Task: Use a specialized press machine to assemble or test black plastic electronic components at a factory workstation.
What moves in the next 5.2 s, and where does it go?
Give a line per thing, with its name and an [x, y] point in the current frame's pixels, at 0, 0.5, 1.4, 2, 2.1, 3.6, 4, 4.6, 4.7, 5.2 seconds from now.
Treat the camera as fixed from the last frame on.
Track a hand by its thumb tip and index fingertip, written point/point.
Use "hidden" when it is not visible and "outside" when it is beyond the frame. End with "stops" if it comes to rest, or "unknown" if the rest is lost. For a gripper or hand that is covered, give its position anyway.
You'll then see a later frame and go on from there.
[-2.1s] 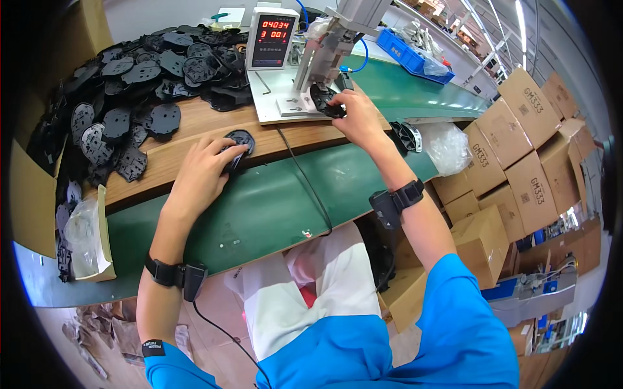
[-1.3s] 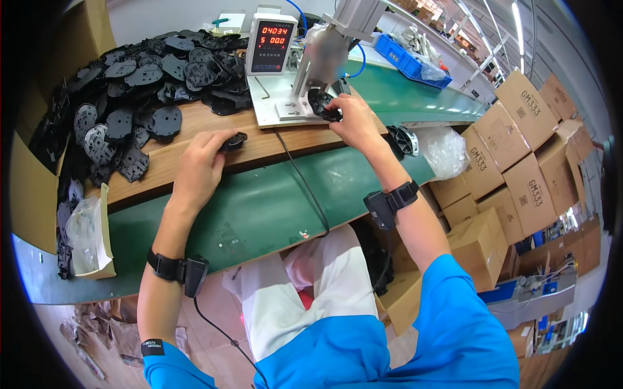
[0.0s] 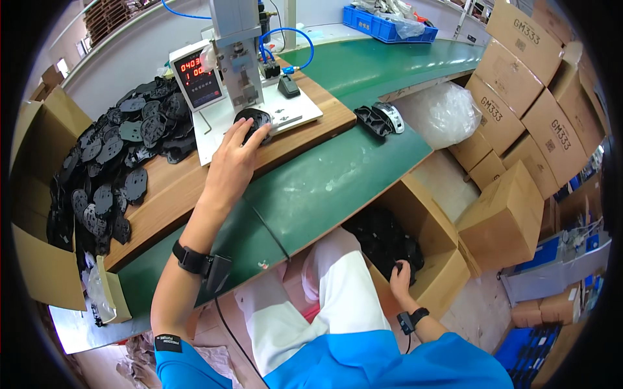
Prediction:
black oval plastic plate: [253, 125] [256, 119] [259, 121] [260, 121] [259, 120] [258, 119] [260, 118] [408, 253] [399, 265] hidden
black oval plastic plate: [135, 183] [135, 183] [135, 183] [135, 183] [135, 183] hidden [149, 168] [204, 175] stops
left hand: [249, 149]/[266, 124] [252, 143]/[265, 120] [257, 139]/[259, 120] [257, 142]/[259, 119] [258, 141]/[260, 121] [153, 179]/[137, 166] [153, 183]/[142, 170] [204, 191]/[198, 177] [203, 189]/[196, 174] [153, 200]/[139, 189]
right hand: [396, 267]/[399, 261] [389, 272]/[394, 270] [390, 271]/[401, 261] [390, 271]/[397, 264] [391, 270]/[397, 264] [285, 133]/[275, 116] [274, 135]/[264, 115] [405, 251]/[404, 243] [398, 264]/[397, 256] [354, 256]/[345, 255]

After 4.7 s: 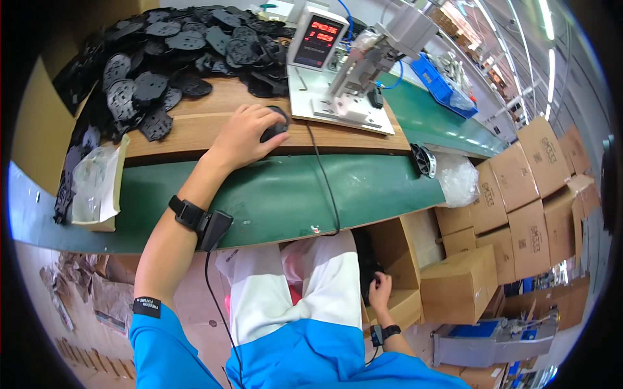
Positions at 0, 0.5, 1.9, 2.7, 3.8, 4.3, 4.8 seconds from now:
black oval plastic plate: [274, 124] [269, 125] [359, 108] [344, 107] stops
black oval plastic plate: [156, 124] [160, 125] [230, 106] [228, 108] [250, 110] [253, 116] [247, 120]
left hand: [278, 134]/[279, 117] [202, 115]/[194, 96] [246, 122]/[244, 107] [242, 123]/[241, 109] [244, 112]/[246, 93] [250, 126]/[238, 109] [245, 130]/[245, 93]
right hand: [375, 280]/[377, 273] [368, 254]/[364, 249] [364, 123]/[361, 109] [355, 127]/[352, 114] stops

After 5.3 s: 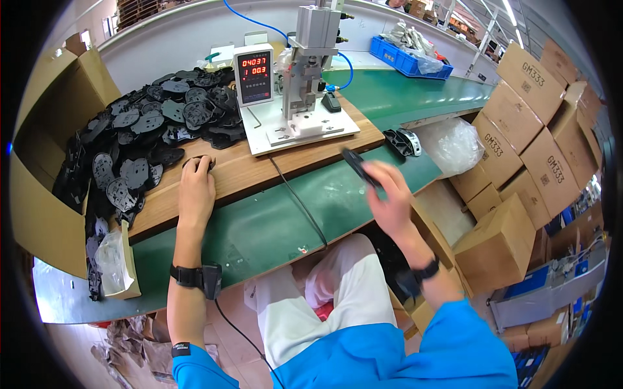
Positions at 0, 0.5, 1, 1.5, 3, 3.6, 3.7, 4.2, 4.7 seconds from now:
black oval plastic plate: [361, 168] [407, 283] hidden hidden hidden hidden hidden hidden hidden
black oval plastic plate: [200, 163] [297, 128] [308, 122] [307, 122] [309, 122] [309, 121] [309, 122] [321, 120] [384, 247]
left hand: [206, 174]/[208, 157] [294, 152]/[309, 138] [306, 139]/[318, 126] [305, 140]/[317, 126] [311, 137]/[319, 124] [309, 137]/[318, 123] [307, 139]/[316, 124] [311, 132]/[321, 116] [335, 273]/[372, 251]
right hand: [373, 184]/[370, 168] [404, 283]/[405, 278] [386, 279]/[386, 282] [388, 279]/[388, 280] [390, 279]/[389, 285] [390, 278]/[388, 284] [389, 278]/[388, 284] [395, 252]/[394, 247] [385, 255]/[388, 250]

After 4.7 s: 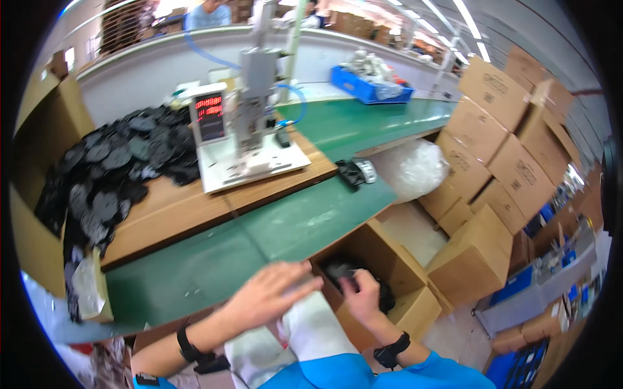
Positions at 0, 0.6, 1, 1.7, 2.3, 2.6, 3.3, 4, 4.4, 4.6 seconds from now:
black oval plastic plate: [133, 192] [135, 197] [141, 203] [178, 224] [230, 194] [258, 159] stops
black oval plastic plate: hidden hidden [144, 211] [157, 206] [171, 201] [172, 206] [175, 209] [176, 204] stops
left hand: [287, 301]/[318, 279] [149, 208]/[138, 194] [136, 202]/[124, 192] [134, 196]/[131, 179] [168, 213]/[164, 201] [171, 218]/[169, 200] [180, 223]/[176, 203] [176, 221]/[172, 204] stops
right hand: [344, 282]/[346, 277] [362, 284]/[360, 276] [189, 259]/[167, 235] [187, 242]/[182, 220] [260, 197]/[244, 192] [278, 165]/[264, 157] [278, 173]/[264, 165] stops

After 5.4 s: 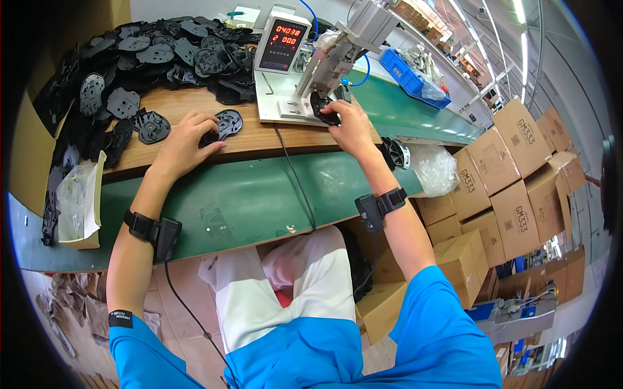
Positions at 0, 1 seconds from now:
black oval plastic plate: [222, 126] [204, 116]
left hand: [217, 142]/[213, 129] [193, 126]/[198, 109]

